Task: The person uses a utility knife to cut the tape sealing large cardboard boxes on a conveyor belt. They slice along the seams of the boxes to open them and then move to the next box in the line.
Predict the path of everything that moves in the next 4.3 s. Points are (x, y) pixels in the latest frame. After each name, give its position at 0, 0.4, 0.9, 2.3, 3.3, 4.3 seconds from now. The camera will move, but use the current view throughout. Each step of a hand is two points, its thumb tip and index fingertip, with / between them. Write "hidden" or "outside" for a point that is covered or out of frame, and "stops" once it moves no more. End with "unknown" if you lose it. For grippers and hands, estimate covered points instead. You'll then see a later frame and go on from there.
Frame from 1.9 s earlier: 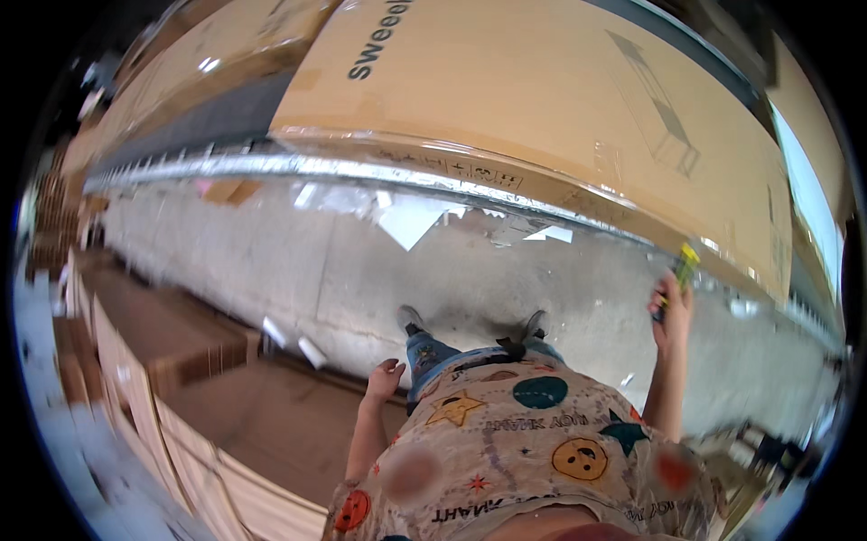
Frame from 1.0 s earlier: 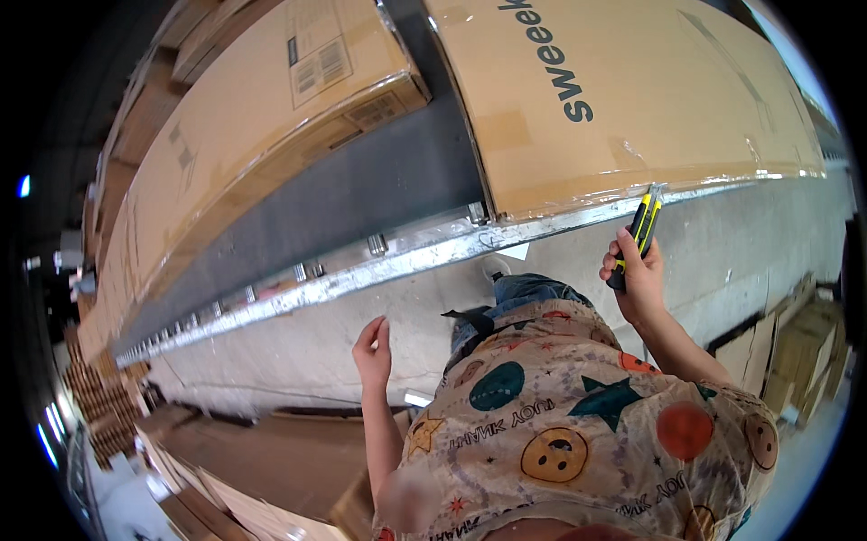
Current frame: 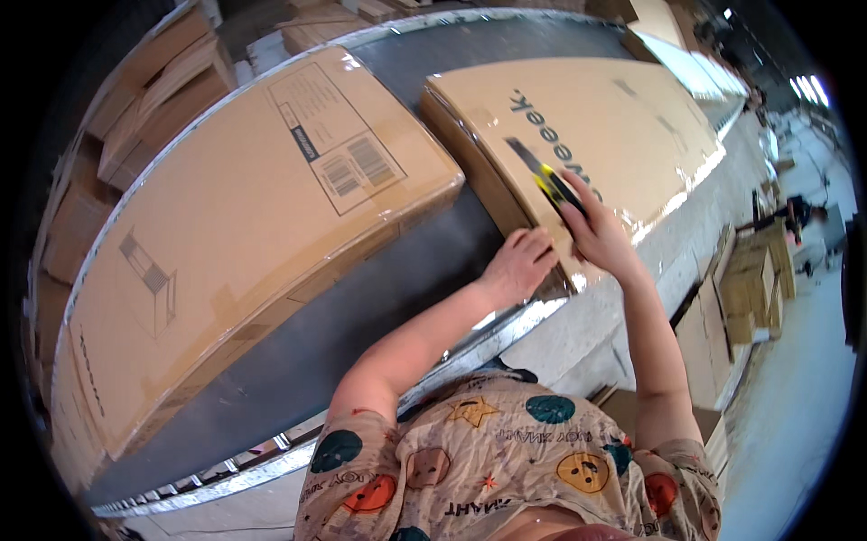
yellow and black utility knife: (555, 188) (451, 85) (467, 107) (580, 249) (674, 244) (508, 16)
long sweeek cardboard box: (603, 135) (603, 135) (603, 135) (603, 135) (622, 139) (605, 136)
left hand: (544, 270)/(555, 256) (545, 280)/(561, 260) (498, 269)/(496, 258) (511, 297)/(538, 268) (542, 319)/(548, 309) (397, 336)/(381, 328)
right hand: (566, 208)/(561, 180) (463, 88)/(453, 84) (468, 106)/(468, 109) (585, 276)/(591, 247) (674, 241)/(667, 242) (501, 24)/(494, 27)

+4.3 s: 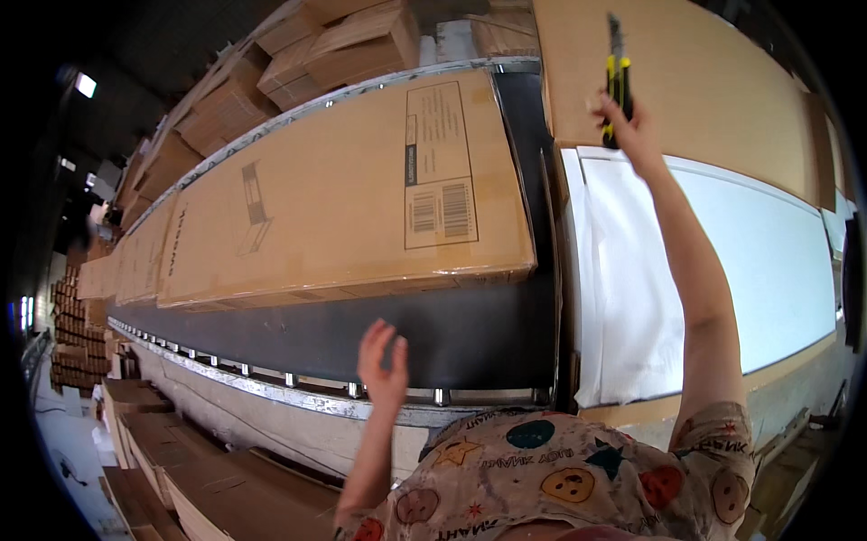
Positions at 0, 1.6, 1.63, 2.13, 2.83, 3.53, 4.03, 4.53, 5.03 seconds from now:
yellow and black utility knife: (616, 88) (545, 318) (544, 325) (567, 240) (541, 158) (551, 186) (552, 156) (547, 146) (555, 149)
long sweeek cardboard box: (318, 200) (347, 260) (343, 263) (345, 282) (353, 288) stops
left hand: (401, 340)/(391, 327) (309, 153)/(299, 162) (307, 157)/(297, 165) (298, 184)/(289, 193) (331, 261)/(319, 237) stops
right hand: (603, 95)/(603, 96) (545, 346)/(560, 328) (545, 354)/(560, 337) (561, 269)/(580, 251) (551, 183)/(551, 172) (555, 211)/(557, 192) (559, 176)/(556, 168) (558, 141)/(552, 140) (562, 145)/(558, 145)

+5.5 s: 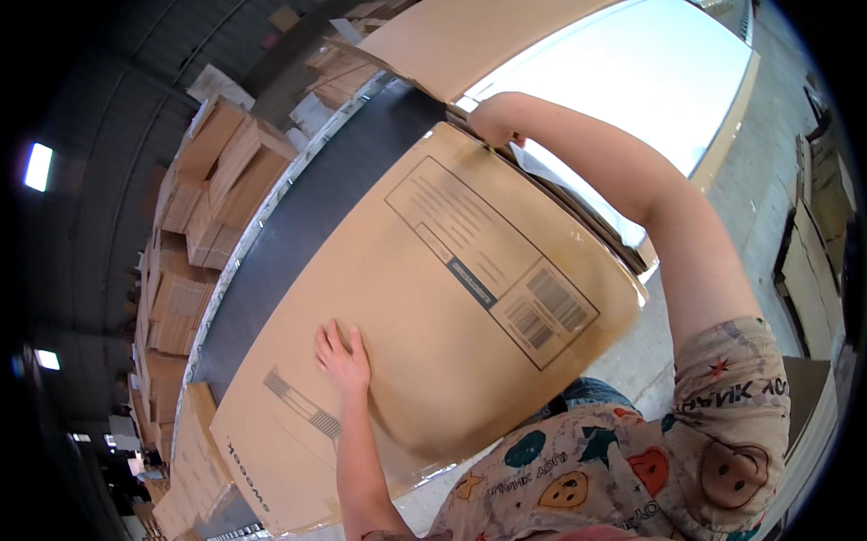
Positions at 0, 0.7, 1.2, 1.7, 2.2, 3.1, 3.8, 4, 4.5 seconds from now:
yellow and black utility knife: (504, 141) (658, 288) (634, 330) (660, 368) (780, 274) (639, 368) (616, 353) (610, 366) (466, 493)
left hand: (356, 330)/(332, 320) (354, 313)/(331, 305) (581, 278)/(574, 260) (610, 297)/(600, 267) (504, 433)/(499, 402) (439, 452)/(416, 439) (436, 454)/(415, 441) (438, 461)/(426, 449) (343, 536)/(346, 531)
right hand: (509, 134)/(509, 138) (681, 311)/(661, 286) (643, 347)/(636, 322) (650, 384)/(662, 362) (782, 250)/(776, 251) (648, 369)/(638, 371) (622, 355)/(613, 355) (610, 367)/(603, 369) (464, 494)/(467, 492)

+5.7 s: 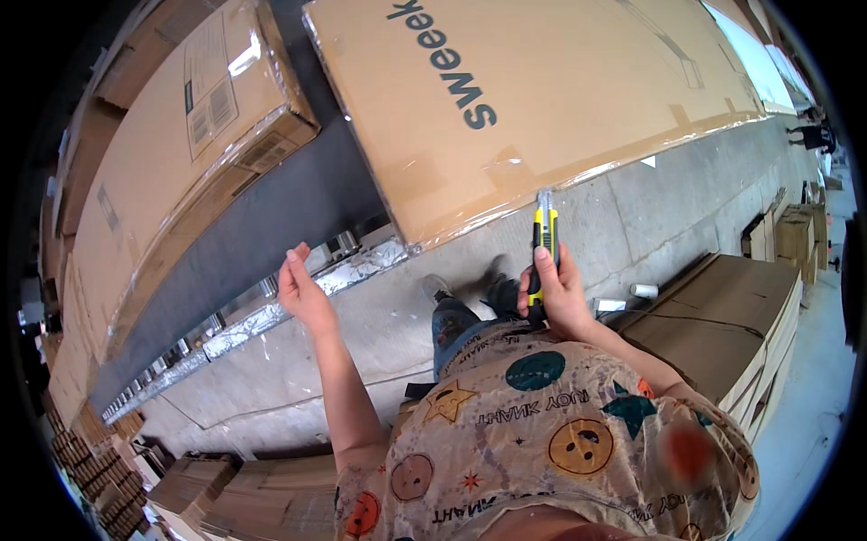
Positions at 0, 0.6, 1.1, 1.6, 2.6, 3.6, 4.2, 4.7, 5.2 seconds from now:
yellow and black utility knife: (543, 254) (478, 291) (334, 33) (312, 7) (364, 148) (546, 235) (623, 168) (691, 163) hidden
long sweeek cardboard box: (569, 88) (569, 88) (569, 88) (569, 88) (569, 88) (569, 88) (581, 44) (553, 45) hidden
left hand: (290, 257)/(301, 248) (295, 271)/(304, 265) (334, 260)/(334, 241) (244, 254)/(246, 247) (283, 221)/(284, 211) (376, 242)/(371, 208) (394, 245)/(367, 222) (369, 246)/(365, 232) (345, 289)/(319, 273)
right hand: (540, 249)/(537, 258) (488, 316)/(481, 300) (343, 43)/(344, 25) (315, 3)/outside (374, 148)/(370, 140) (502, 245)/(511, 245) (601, 166)/(596, 169) (703, 155)/(672, 127) unknown

